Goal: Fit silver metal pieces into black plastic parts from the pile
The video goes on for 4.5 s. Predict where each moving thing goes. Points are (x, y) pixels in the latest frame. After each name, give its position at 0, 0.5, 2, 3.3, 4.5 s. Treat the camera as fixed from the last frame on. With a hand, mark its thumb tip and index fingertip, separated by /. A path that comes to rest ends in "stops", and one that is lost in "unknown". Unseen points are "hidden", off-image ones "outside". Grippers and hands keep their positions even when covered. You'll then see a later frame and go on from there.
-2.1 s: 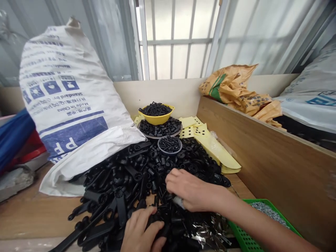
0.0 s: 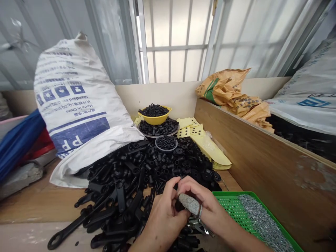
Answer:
black plastic sleeve: (178, 206) (181, 214) (186, 239) (166, 218) hidden
left hand: (183, 212)/(182, 182) (177, 221)/(186, 205) (187, 242)/(196, 235) (164, 222)/(169, 219) (176, 194)/(181, 191)
right hand: (185, 196)/(185, 202) (202, 218)/(188, 213) (199, 248)/outside (195, 228)/(187, 234) (202, 198)/(188, 191)

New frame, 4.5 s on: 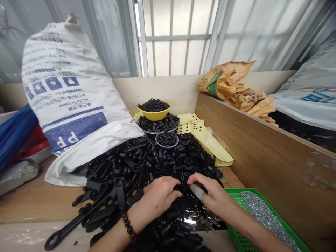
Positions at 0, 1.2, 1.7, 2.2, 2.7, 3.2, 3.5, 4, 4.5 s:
black plastic sleeve: hidden (181, 173) (203, 196) (208, 218) (187, 217) hidden hidden hidden hidden
left hand: (178, 192)/(182, 188) (178, 169)/(183, 169) (207, 195)/(200, 192) unknown
right hand: (205, 196)/(190, 189) (213, 181)/(209, 192) (210, 208)/(213, 214) (214, 221)/(220, 242) (199, 226)/(203, 240) (205, 192)/(193, 191) (194, 191)/(182, 185) (188, 186)/(179, 185) (191, 181)/(186, 187)

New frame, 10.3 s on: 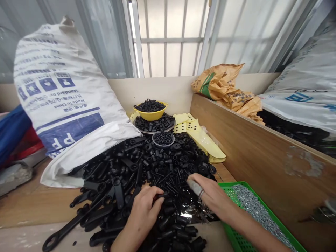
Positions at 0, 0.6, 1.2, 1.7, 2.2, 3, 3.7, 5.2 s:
black plastic sleeve: hidden hidden hidden hidden (159, 151) (189, 193) (188, 203) (155, 197)
left hand: (160, 198)/(164, 197) (166, 192)/(170, 195) (182, 185)/(187, 192) (172, 188)/(177, 191) (159, 154)/(164, 153) (188, 189)/(190, 189) (186, 205)/(195, 203) (153, 200)/(160, 196)
right hand: (193, 185)/(190, 192) (208, 193)/(199, 190) (188, 184)/(192, 190) (194, 193)/(186, 195) (200, 183)/(198, 190) (199, 203)/(195, 208) (192, 208)/(198, 221) (191, 183)/(183, 185)

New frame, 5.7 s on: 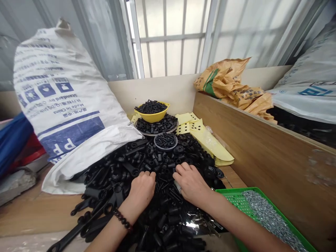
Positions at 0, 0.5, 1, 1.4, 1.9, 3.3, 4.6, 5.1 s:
black plastic sleeve: hidden (157, 175) (183, 191) (189, 203) (190, 214) (174, 211) hidden hidden
left hand: (151, 181)/(156, 181) (154, 177)/(158, 176) (182, 191)/(180, 188) (188, 202)/(189, 197) (189, 214)/(194, 211) (174, 216)/(180, 211) (165, 168)/(167, 167) (168, 174)/(171, 171)
right hand: (182, 182)/(177, 183) (189, 171)/(185, 174) (193, 188)/(187, 190) (199, 206)/(203, 220) (200, 222)/(200, 234) (186, 211)/(185, 224) (193, 180)/(190, 185) (199, 181)/(194, 188)

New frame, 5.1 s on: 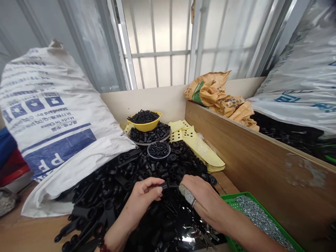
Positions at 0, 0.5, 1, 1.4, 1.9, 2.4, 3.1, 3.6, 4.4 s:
black plastic sleeve: (164, 187) (179, 215) (184, 228) (186, 238) (186, 251) outside (146, 222) hidden hidden
left hand: (161, 187)/(165, 183) (179, 207)/(182, 211) (183, 233)/(191, 229) (184, 235)/(191, 238) (181, 249)/(193, 248) outside/(190, 251) (141, 225)/(150, 223) (142, 196)/(145, 201) (132, 194)/(139, 191)
right hand: (192, 192)/(187, 200) (193, 220)/(192, 230) (191, 241)/(196, 251) (192, 247)/outside outside outside (184, 194)/(174, 194) (167, 190)/(163, 188) (145, 194)/(145, 194)

